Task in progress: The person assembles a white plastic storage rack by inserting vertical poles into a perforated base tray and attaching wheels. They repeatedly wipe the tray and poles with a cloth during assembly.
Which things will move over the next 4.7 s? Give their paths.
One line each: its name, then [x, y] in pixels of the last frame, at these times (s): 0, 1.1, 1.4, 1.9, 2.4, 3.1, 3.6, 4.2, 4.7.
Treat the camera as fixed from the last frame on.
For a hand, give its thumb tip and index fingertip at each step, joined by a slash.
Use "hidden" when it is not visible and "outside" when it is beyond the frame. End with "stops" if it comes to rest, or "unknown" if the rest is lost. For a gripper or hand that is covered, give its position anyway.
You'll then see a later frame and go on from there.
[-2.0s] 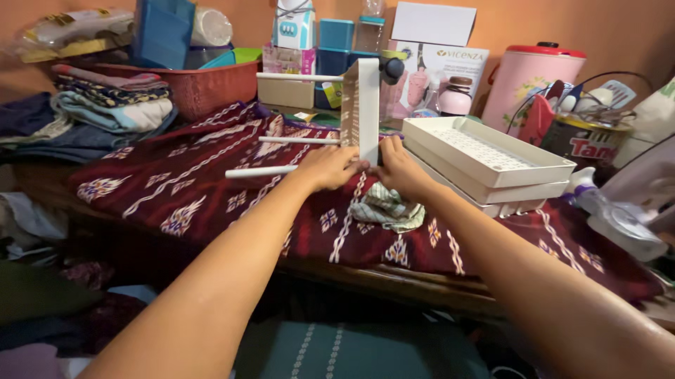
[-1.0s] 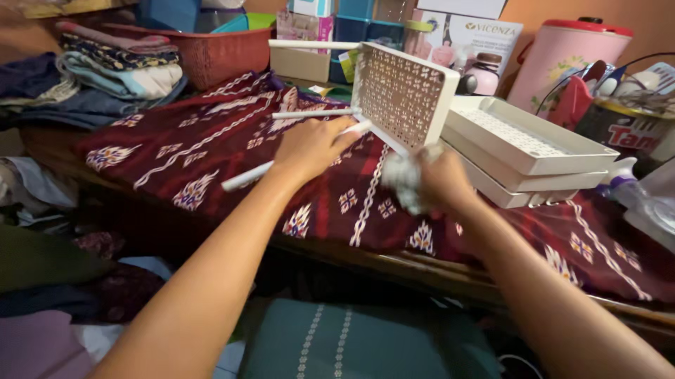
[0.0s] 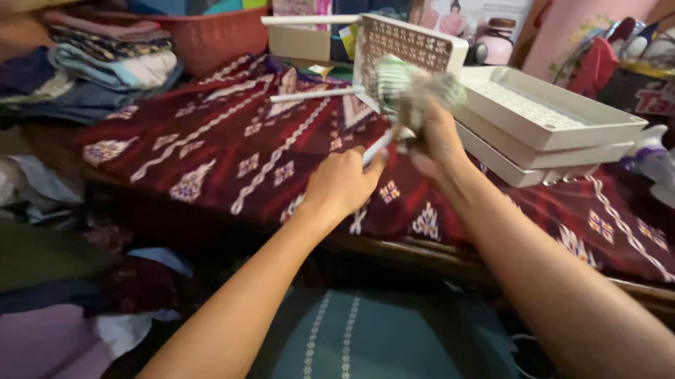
white perforated base tray with wheels: [406, 58] [406, 58] [406, 58] [406, 58] [406, 58] [409, 67] [345, 55] [326, 91] [339, 100]
white plastic pole: [378, 147] [345, 114] [341, 117] [400, 103] [527, 99] [532, 115] hidden hidden hidden
white plastic pole: [314, 94] [314, 94] [314, 94] [314, 94] [314, 94] [314, 94] [211, 138] [192, 167] hidden
white plastic pole: [310, 19] [310, 19] [310, 19] [310, 19] [310, 19] [310, 19] [186, 23] [163, 37] [163, 37]
green and white checked cloth: [413, 93] [412, 145] [423, 154] [442, 156] stops
left hand: [382, 155]/[361, 167] [316, 95]/[318, 81] [302, 103]/[298, 87] [358, 94]/[365, 90] [421, 126]/[420, 116] [401, 121]/[401, 114] [275, 104]/[235, 78] [247, 127]/[239, 129] [253, 133]/[247, 132]
right hand: [414, 93]/[407, 90] [407, 115]/[408, 130] [429, 112]/[417, 134] [449, 111]/[430, 101] [555, 118]/[547, 102] [433, 84]/[442, 96] [421, 61]/[426, 70] [394, 106]/[406, 71] [288, 159]/[283, 138]

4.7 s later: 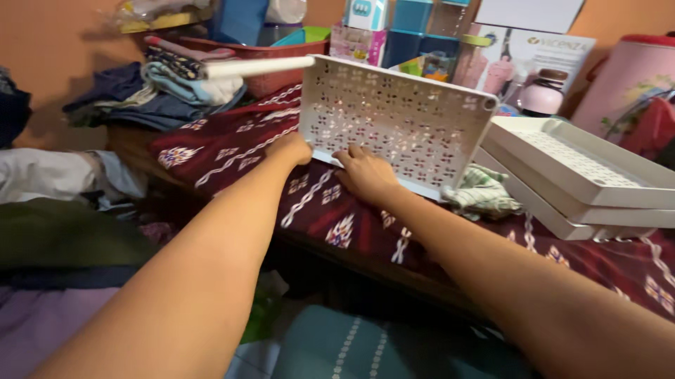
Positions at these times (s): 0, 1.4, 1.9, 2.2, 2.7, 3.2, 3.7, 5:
white perforated base tray with wheels: [392, 126] [385, 106] [376, 102] [361, 96] [356, 100] [355, 85] [363, 104] [375, 107]
white plastic pole: hidden [391, 175] [403, 178] [401, 162] [399, 166] [406, 162] [410, 173] [433, 177]
white plastic pole: [258, 66] [436, 78] [429, 78] [409, 56] [409, 60] [404, 55] [414, 59] [435, 63]
left hand: [305, 149]/[299, 147] [354, 140]/[338, 118] [347, 136]/[331, 116] [342, 135]/[325, 115] [336, 134]/[320, 115] [337, 131]/[318, 112] [342, 132]/[314, 111] [355, 148]/[325, 106]
right hand: [337, 176]/[336, 155] [379, 176]/[378, 189] [389, 185]/[393, 193] [397, 169]/[402, 183] [404, 172]/[403, 187] [409, 174]/[419, 165] [410, 170]/[405, 192] [437, 207]/[448, 181]

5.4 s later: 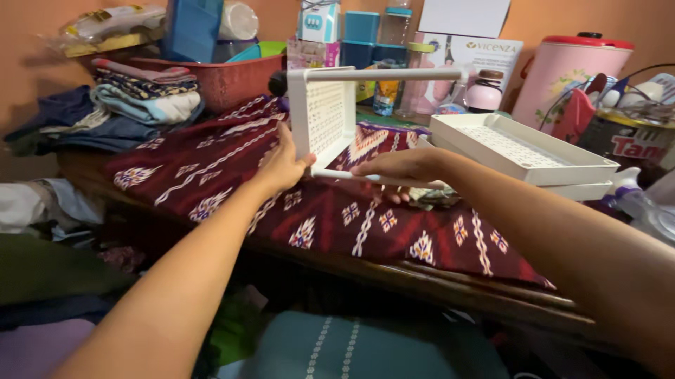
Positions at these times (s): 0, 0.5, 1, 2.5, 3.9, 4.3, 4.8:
white plastic pole: [377, 179] [371, 166] [366, 174] [378, 179] [388, 178] [380, 159] [342, 189]
white plastic pole: [385, 75] [364, 60] [376, 73] [369, 80] [383, 98] [366, 101] [366, 101]
left hand: [312, 157]/[283, 120] [306, 152]/[278, 114] [309, 151]/[289, 118] [311, 158]/[291, 127] [310, 160]/[291, 124] [311, 134]/[293, 128] [353, 159]/[369, 168]
right hand: [361, 170]/[375, 192] [343, 174]/[347, 158] [318, 172]/[327, 189] [345, 177]/[360, 172] [399, 186]/[403, 183] [403, 176]/[391, 175] [425, 190]/[436, 180]

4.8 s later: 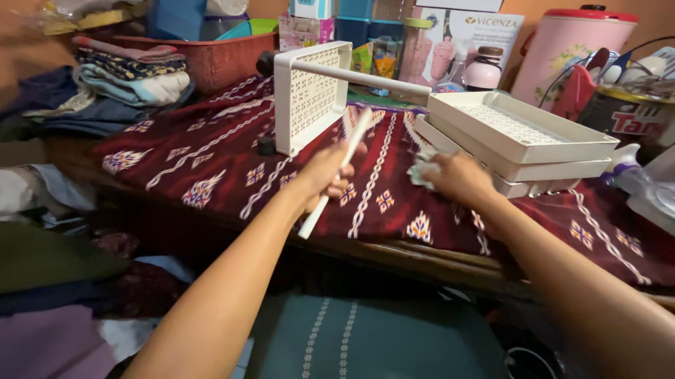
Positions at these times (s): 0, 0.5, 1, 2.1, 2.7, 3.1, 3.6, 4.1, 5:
white plastic pole: [335, 173] [384, 151] [383, 156] [370, 160] [375, 138] [365, 169] [330, 155] [355, 145] hidden
green and white checked cloth: [427, 168] [390, 130] [397, 139] [383, 132] [351, 151] [358, 186] [389, 173] [413, 182] [413, 182]
left hand: [346, 141]/[363, 151] [371, 163]/[369, 164] [369, 170]/[370, 181] [363, 172]/[345, 205] [343, 138]/[348, 176] [310, 147]/[323, 114] [284, 155]/[276, 156] [333, 137]/[316, 155] [297, 80]/[287, 42]
right hand: [421, 172]/[431, 162] [395, 116]/[378, 127] [411, 128]/[396, 117] [400, 104]/[381, 111] [367, 124]/[347, 129] [349, 169]/[351, 175] [379, 160]/[383, 163] [382, 171]/[381, 140] [475, 57]/[470, 50]

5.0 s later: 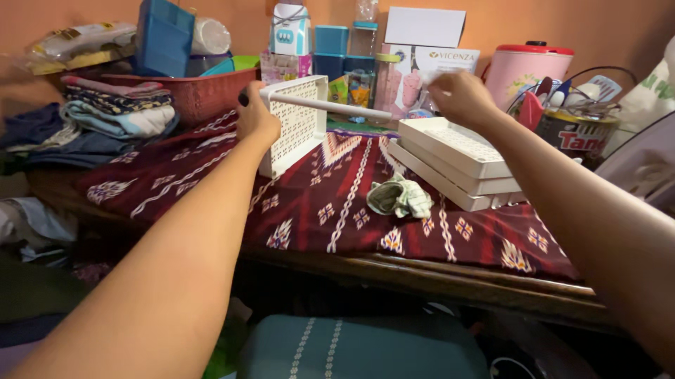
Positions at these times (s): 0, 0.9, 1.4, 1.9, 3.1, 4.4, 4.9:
white perforated base tray with wheels: [295, 123] [282, 120] [279, 130] [279, 134] [293, 126] [266, 126] [266, 126]
white plastic pole: [333, 106] [314, 172] [296, 151] [295, 143] [310, 144] [327, 163] [341, 142]
green and white checked cloth: [400, 198] [400, 198] [400, 198] [400, 198] [400, 198] [400, 198] [388, 172]
left hand: [272, 116]/[262, 82] [244, 141]/[254, 98] [255, 136]/[248, 95] [256, 137]/[247, 97] [259, 134]/[252, 93] [323, 156]/[342, 171] [327, 163]/[337, 166]
right hand: [431, 91]/[427, 85] [266, 125]/[271, 148] [281, 138]/[276, 151] [294, 158]/[306, 157] [325, 158]/[323, 173] [348, 173]/[357, 171] [382, 153]/[373, 163]

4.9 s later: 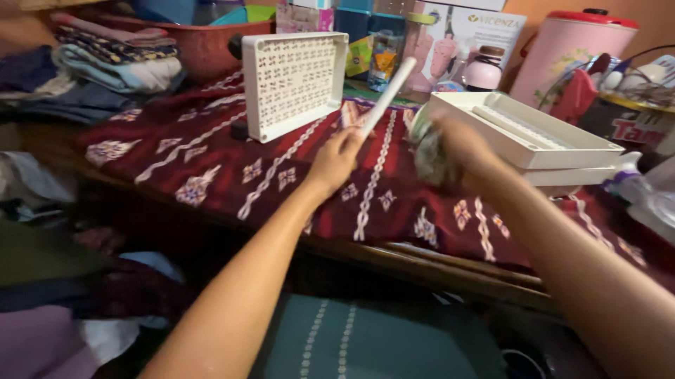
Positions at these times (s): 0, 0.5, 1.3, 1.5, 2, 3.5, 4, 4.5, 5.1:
white perforated base tray with wheels: [296, 85] [296, 85] [296, 85] [296, 85] [296, 85] [295, 85] [321, 119] [331, 136] [322, 128]
white plastic pole: [377, 112] [404, 127] [390, 111] [379, 122] [355, 154] hidden hidden hidden hidden
green and white checked cloth: [432, 151] [442, 73] [372, 114] [365, 114] [393, 162] [425, 167] [426, 137] [299, 132] [315, 141]
left hand: [358, 134]/[367, 139] [378, 147]/[381, 148] [362, 138]/[370, 148] [341, 124]/[353, 142] [341, 165]/[330, 137] [263, 110]/[243, 110] [301, 124]/[306, 138] [234, 109]/[246, 120] [244, 118]/[256, 133]
right hand: [422, 128]/[410, 138] [433, 58]/[428, 66] [378, 105]/[374, 106] [366, 110]/[362, 112] [393, 171]/[390, 153] [460, 118]/[457, 106] [439, 127]/[434, 127] [304, 126]/[298, 128] [327, 155]/[312, 158]

